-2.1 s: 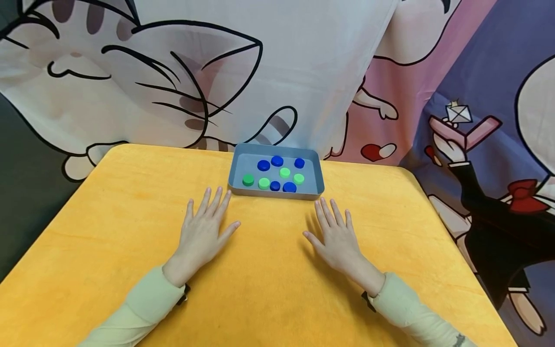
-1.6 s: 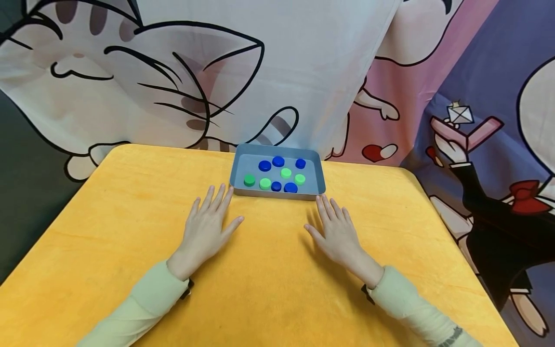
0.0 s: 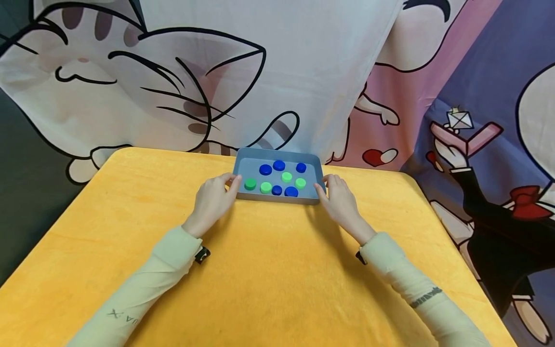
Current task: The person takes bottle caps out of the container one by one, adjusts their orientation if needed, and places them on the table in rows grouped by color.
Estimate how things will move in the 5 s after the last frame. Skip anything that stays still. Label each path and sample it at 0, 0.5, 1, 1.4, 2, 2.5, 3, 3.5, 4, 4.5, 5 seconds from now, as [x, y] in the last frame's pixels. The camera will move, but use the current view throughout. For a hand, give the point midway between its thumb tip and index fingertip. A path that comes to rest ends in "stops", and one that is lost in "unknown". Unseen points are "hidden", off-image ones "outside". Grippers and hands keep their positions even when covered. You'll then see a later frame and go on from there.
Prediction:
left hand: [238, 178] [238, 168] [239, 156] [235, 155] [231, 159] [232, 168] [232, 173] [231, 172] [231, 173] [230, 176] [230, 182]
right hand: [319, 184] [317, 177] [319, 169] [321, 167] [321, 170] [323, 173] [322, 177] [321, 177] [321, 178] [322, 182] [323, 186]

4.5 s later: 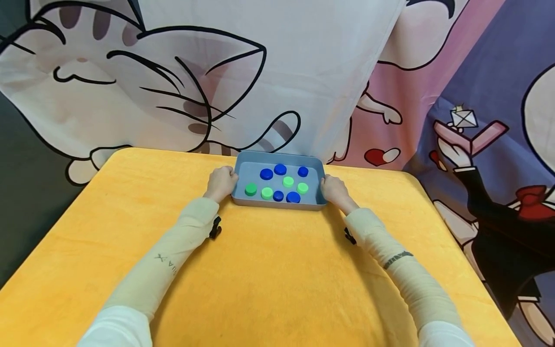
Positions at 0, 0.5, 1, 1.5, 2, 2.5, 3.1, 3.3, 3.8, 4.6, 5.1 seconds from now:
gray-blue plastic tray: [279, 180] [280, 185] [280, 189] [279, 192] [280, 195] stops
left hand: [231, 177] [231, 182] [231, 187] [230, 189] stops
right hand: [324, 182] [325, 187] [326, 191] [326, 194] [327, 197] [327, 198] [327, 198] [327, 198] [327, 198] [328, 194] [329, 184]

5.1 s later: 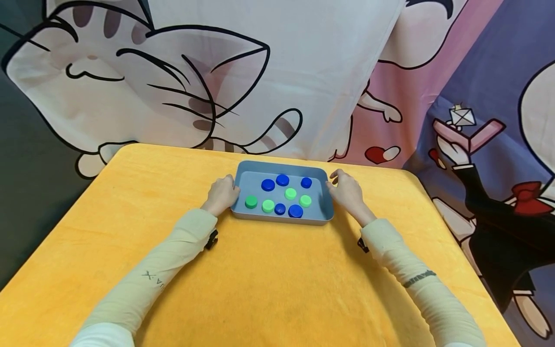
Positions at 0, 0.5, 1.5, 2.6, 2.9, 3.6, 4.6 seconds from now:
blue bottle cap: [306, 183] [306, 183] [306, 183] [304, 182] [304, 182] [303, 179] [295, 181]
right hand: [329, 181] [320, 173] [304, 175] [303, 181] [302, 182] [299, 180] [291, 183]

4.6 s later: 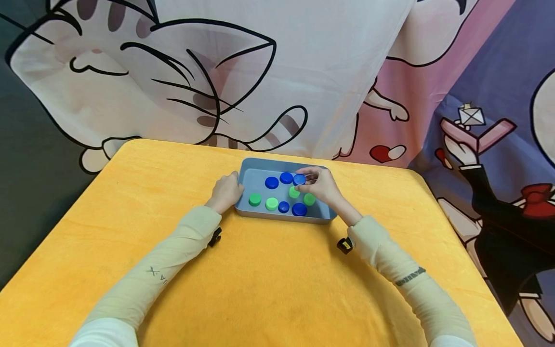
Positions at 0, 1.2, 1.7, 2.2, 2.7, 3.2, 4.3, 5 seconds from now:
blue bottle cap: [299, 179] [273, 201] [259, 216] [251, 228] [250, 236] stops
right hand: [295, 181] [268, 204] [254, 220] [246, 232] [244, 241] [244, 241] [244, 237] [244, 229]

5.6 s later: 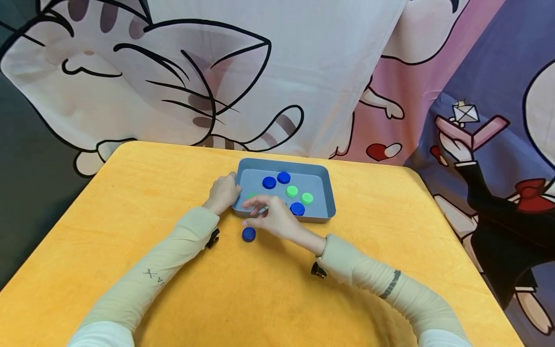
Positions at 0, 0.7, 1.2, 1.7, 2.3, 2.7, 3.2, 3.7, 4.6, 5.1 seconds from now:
right hand: [241, 216] [251, 198] [257, 192] [263, 195] [264, 200] [264, 203] [264, 204] [266, 200] [262, 198] [259, 200]

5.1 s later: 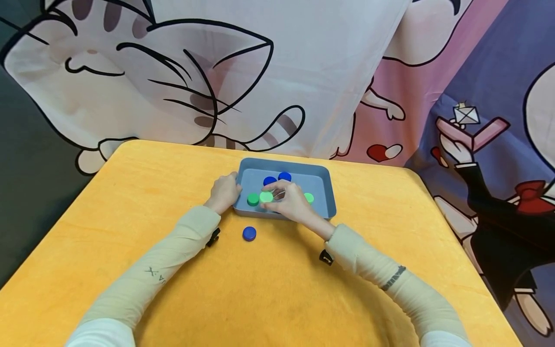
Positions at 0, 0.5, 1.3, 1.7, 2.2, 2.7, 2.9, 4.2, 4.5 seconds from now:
light green bottle cap: [266, 198] [262, 205] [253, 226] [251, 239] [248, 250] stops
right hand: [260, 199] [255, 207] [246, 229] [245, 243] [241, 256] [241, 259] [241, 259] [240, 247] [240, 240]

